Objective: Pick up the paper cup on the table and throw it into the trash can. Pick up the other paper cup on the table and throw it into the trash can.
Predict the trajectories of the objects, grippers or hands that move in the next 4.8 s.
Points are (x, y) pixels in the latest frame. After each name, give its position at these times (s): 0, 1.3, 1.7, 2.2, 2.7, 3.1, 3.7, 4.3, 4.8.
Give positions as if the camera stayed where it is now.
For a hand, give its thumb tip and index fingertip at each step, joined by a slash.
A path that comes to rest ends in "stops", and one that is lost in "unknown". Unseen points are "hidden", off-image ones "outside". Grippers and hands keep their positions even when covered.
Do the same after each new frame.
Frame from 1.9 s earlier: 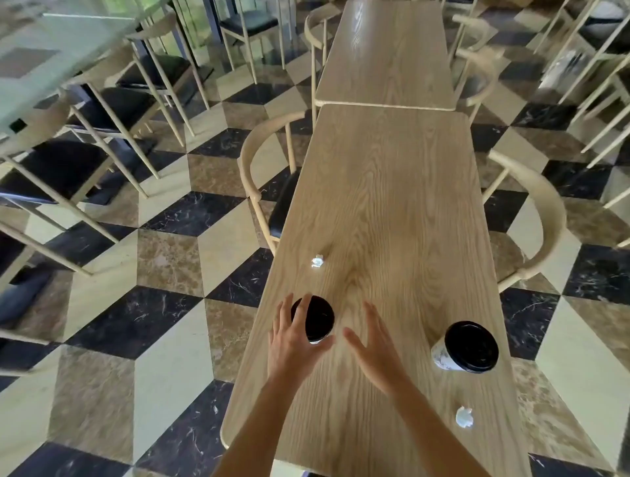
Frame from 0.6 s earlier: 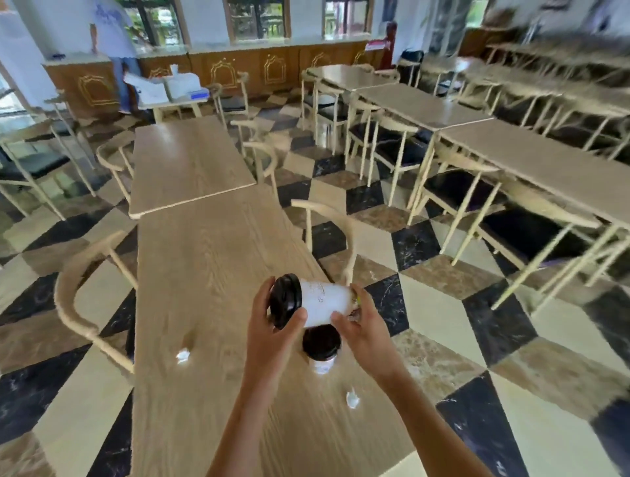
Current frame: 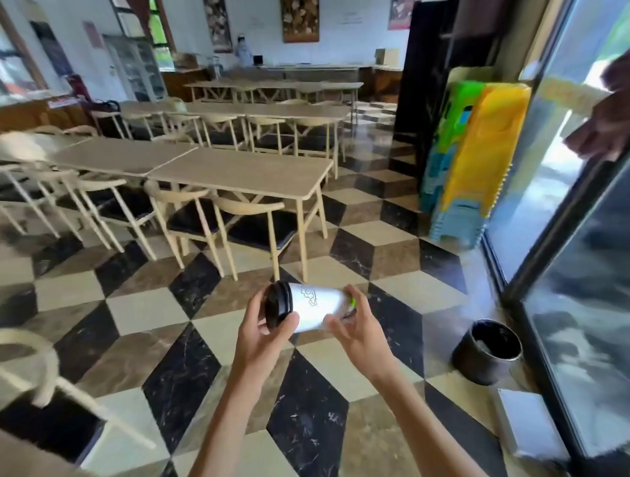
white paper cup with black lid: (309, 307) (566, 237) (535, 282) (493, 331) (492, 338) (492, 338) hidden hidden hidden
left hand: (296, 319)/(280, 285) (564, 225)/(555, 214) (536, 268)/(527, 262) (494, 316)/(487, 314) (495, 316)/(489, 314) (518, 276)/(510, 272) (567, 144)/(557, 133) (516, 113)/(499, 96) (376, 170)/(358, 152)
right hand: (326, 314)/(346, 284) (573, 246)/(594, 245) (543, 287)/(557, 292) (501, 331)/(512, 339) (504, 330)/(514, 338) (533, 288)/(545, 293) (590, 148)/(615, 142) (539, 108)/(547, 96) (396, 149)/(382, 131)

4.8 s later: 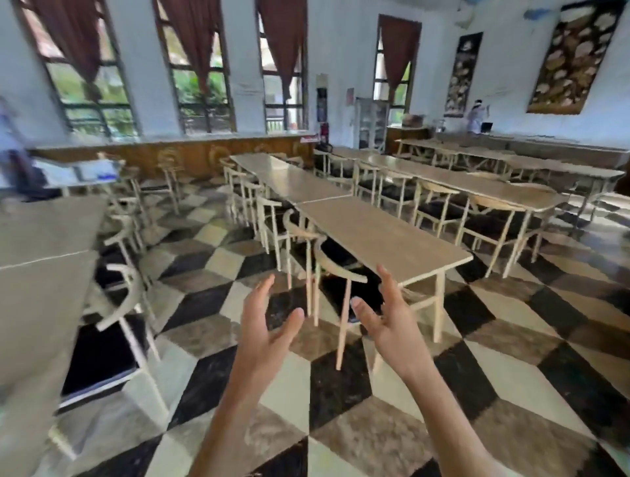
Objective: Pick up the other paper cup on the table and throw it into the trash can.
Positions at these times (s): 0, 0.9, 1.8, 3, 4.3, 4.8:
white paper cup with black lid: hidden outside outside (175, 338) outside outside
left hand: (303, 309)/(279, 274) outside outside (150, 330)/(156, 311) outside outside
right hand: (354, 297)/(379, 260) outside outside/(16, 357) (178, 344)/(205, 341) outside outside

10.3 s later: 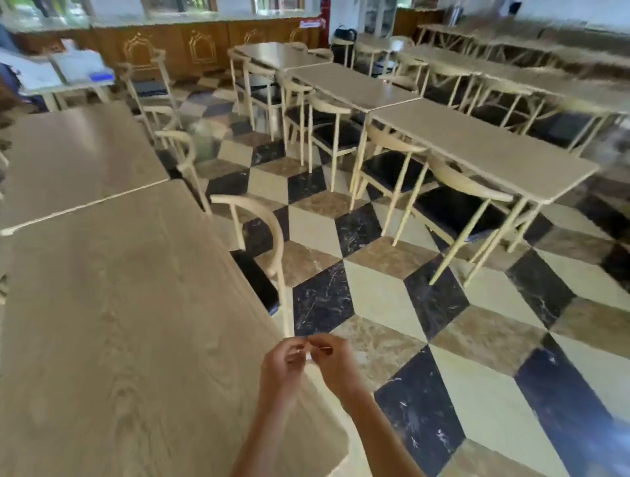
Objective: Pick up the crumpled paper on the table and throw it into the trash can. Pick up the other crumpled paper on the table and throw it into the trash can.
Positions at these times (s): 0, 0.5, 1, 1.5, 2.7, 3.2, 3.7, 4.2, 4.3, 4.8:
crumpled white paper: (308, 352) outside outside outside outside hidden hidden hidden hidden hidden
left hand: (305, 353)/(310, 346) outside outside outside outside outside outside outside outside outside
right hand: (311, 353)/(300, 347) outside outside outside outside outside outside outside outside outside

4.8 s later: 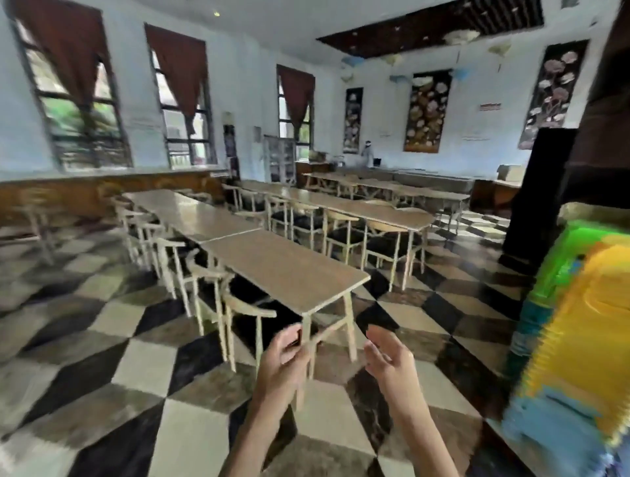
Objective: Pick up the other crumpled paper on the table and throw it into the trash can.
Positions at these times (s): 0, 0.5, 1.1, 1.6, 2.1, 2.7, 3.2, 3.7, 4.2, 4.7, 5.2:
left hand: (314, 343)/(305, 327) outside outside outside outside outside outside outside outside outside outside
right hand: (363, 343)/(362, 329) outside outside outside outside outside outside outside outside outside outside

